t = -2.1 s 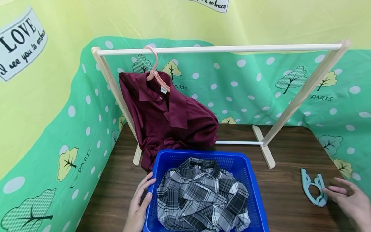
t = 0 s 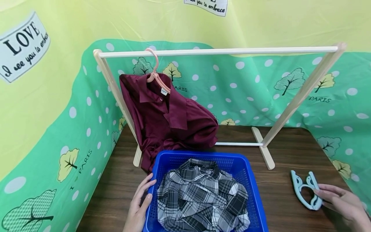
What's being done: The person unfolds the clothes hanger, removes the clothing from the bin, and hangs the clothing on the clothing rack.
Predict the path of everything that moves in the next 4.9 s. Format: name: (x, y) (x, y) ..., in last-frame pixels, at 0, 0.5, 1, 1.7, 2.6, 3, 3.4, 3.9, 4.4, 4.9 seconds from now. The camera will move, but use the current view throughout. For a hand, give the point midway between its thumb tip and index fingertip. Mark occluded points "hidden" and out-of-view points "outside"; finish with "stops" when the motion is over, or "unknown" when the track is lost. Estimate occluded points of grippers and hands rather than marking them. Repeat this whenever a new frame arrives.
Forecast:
light blue folding hanger: (307, 192) (298, 184) (287, 179) (261, 186) (228, 192) (217, 194) (216, 199) (215, 199) (215, 195) (218, 189)
left hand: (159, 187) (159, 188) (160, 188) (168, 184) (203, 179) (214, 180) (217, 189) (211, 186) (195, 179) (187, 182)
right hand: (325, 195) (314, 180) (305, 178) (278, 183) (244, 188) (232, 190) (232, 190) (239, 190) (247, 186) (257, 180)

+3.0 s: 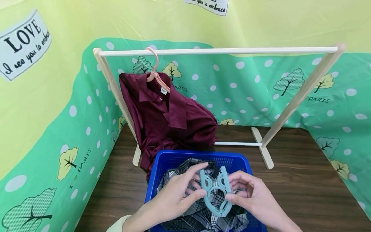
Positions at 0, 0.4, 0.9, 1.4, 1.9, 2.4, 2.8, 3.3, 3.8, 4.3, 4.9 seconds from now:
light blue folding hanger: (216, 193) (215, 199) (215, 198) (214, 194) (217, 188) (216, 190) (216, 186) (209, 176) (209, 172) (207, 174) (211, 177)
left hand: (214, 180) (217, 188) (210, 185) (195, 178) (187, 182) (195, 193) (192, 187) (187, 179) (188, 178) (189, 183) (193, 184)
right hand: (231, 190) (232, 189) (238, 190) (247, 185) (256, 180) (255, 183) (256, 183) (251, 185) (244, 193) (244, 190) (246, 185)

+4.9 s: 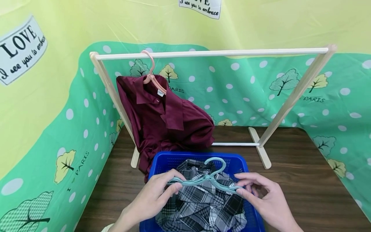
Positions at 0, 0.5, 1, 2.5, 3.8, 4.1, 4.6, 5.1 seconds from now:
light blue folding hanger: (208, 177) (207, 177) (214, 191) (199, 172) (198, 172) (204, 175) (212, 181) (212, 183)
left hand: (189, 185) (188, 186) (194, 193) (179, 179) (178, 179) (183, 181) (191, 187) (193, 189)
right hand: (243, 184) (244, 180) (239, 188) (270, 172) (267, 176) (266, 176) (239, 186) (238, 188)

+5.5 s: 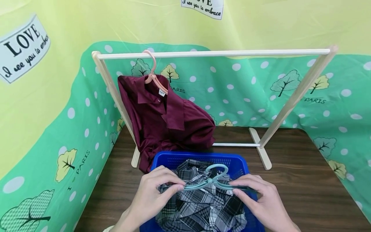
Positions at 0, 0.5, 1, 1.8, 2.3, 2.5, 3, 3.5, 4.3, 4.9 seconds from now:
light blue folding hanger: (212, 181) (211, 181) (210, 182) (211, 182) (213, 182) (214, 182) (220, 182) (232, 175) (242, 169) (256, 168)
left hand: (190, 187) (186, 183) (196, 185) (197, 180) (192, 178) (187, 177) (173, 174) (163, 169) (168, 172) (182, 175)
right hand: (237, 188) (238, 188) (237, 190) (233, 193) (235, 192) (236, 191) (242, 190) (254, 183) (262, 180) (275, 180)

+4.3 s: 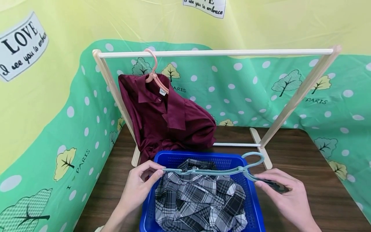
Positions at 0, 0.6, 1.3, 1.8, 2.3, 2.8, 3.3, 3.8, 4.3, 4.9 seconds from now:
light blue folding hanger: (243, 169) (257, 168) (261, 169) (256, 170) (257, 168) (257, 168) (252, 170) (245, 173) (231, 180) (215, 183)
left hand: (169, 172) (182, 175) (189, 174) (189, 180) (181, 178) (175, 174) (172, 170) (174, 164) (187, 170) (201, 175)
right hand: (263, 180) (275, 180) (277, 183) (274, 183) (274, 182) (275, 183) (271, 183) (264, 185) (253, 189) (237, 192)

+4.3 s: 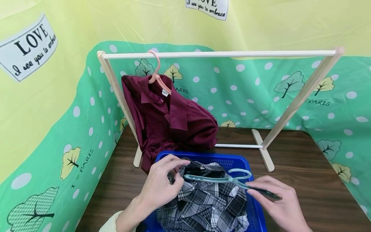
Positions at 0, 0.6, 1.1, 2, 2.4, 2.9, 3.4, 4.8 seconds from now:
light blue folding hanger: (233, 180) (217, 183) (215, 183) (217, 183) (215, 183) (212, 181) (210, 178) (199, 164)
left hand: (189, 170) (203, 176) (210, 175) (207, 188) (207, 189) (210, 187) (208, 184) (198, 170)
right hand: (255, 190) (239, 193) (238, 192) (241, 193) (238, 193) (235, 191) (235, 191) (255, 171)

